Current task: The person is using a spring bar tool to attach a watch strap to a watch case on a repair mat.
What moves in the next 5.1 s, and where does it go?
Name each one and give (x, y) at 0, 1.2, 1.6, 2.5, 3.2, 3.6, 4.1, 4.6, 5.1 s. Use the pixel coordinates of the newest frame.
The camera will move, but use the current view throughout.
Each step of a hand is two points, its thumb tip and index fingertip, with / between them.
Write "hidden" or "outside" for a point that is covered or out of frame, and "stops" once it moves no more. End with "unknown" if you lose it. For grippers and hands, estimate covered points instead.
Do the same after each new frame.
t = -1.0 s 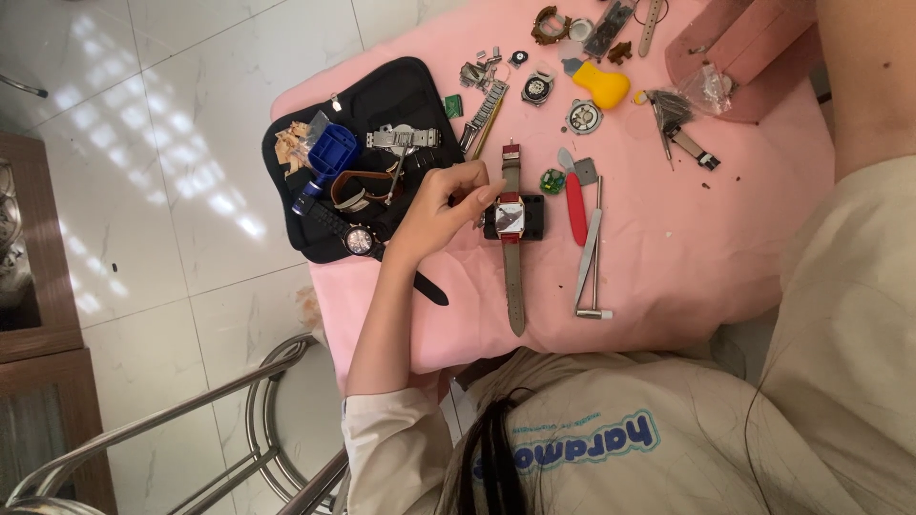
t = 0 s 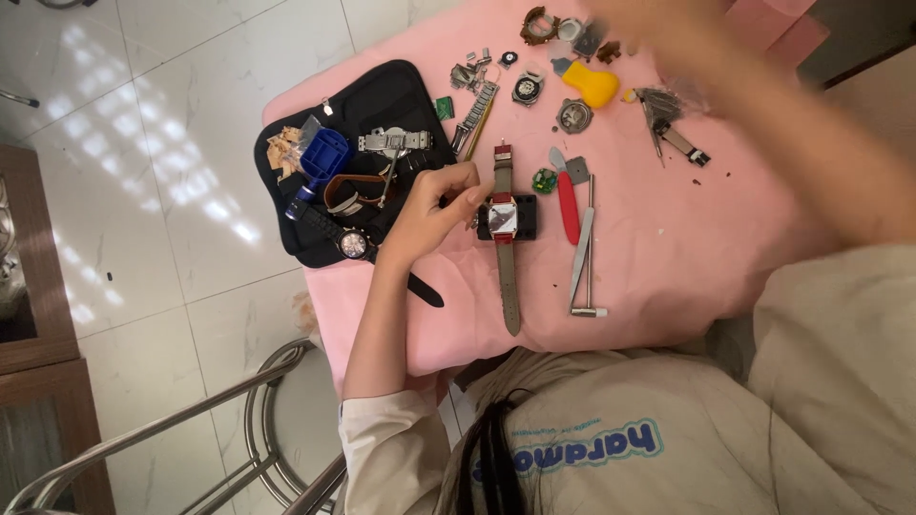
left hand: (486, 183)/(467, 212) (488, 188)/(468, 212) (480, 180)/(466, 208) (479, 182)/(483, 153) (483, 195)/(493, 160) (481, 189)/(490, 152) (492, 200)/(498, 156) stops
right hand: (556, 15)/outside (475, 205)/(476, 199) stops

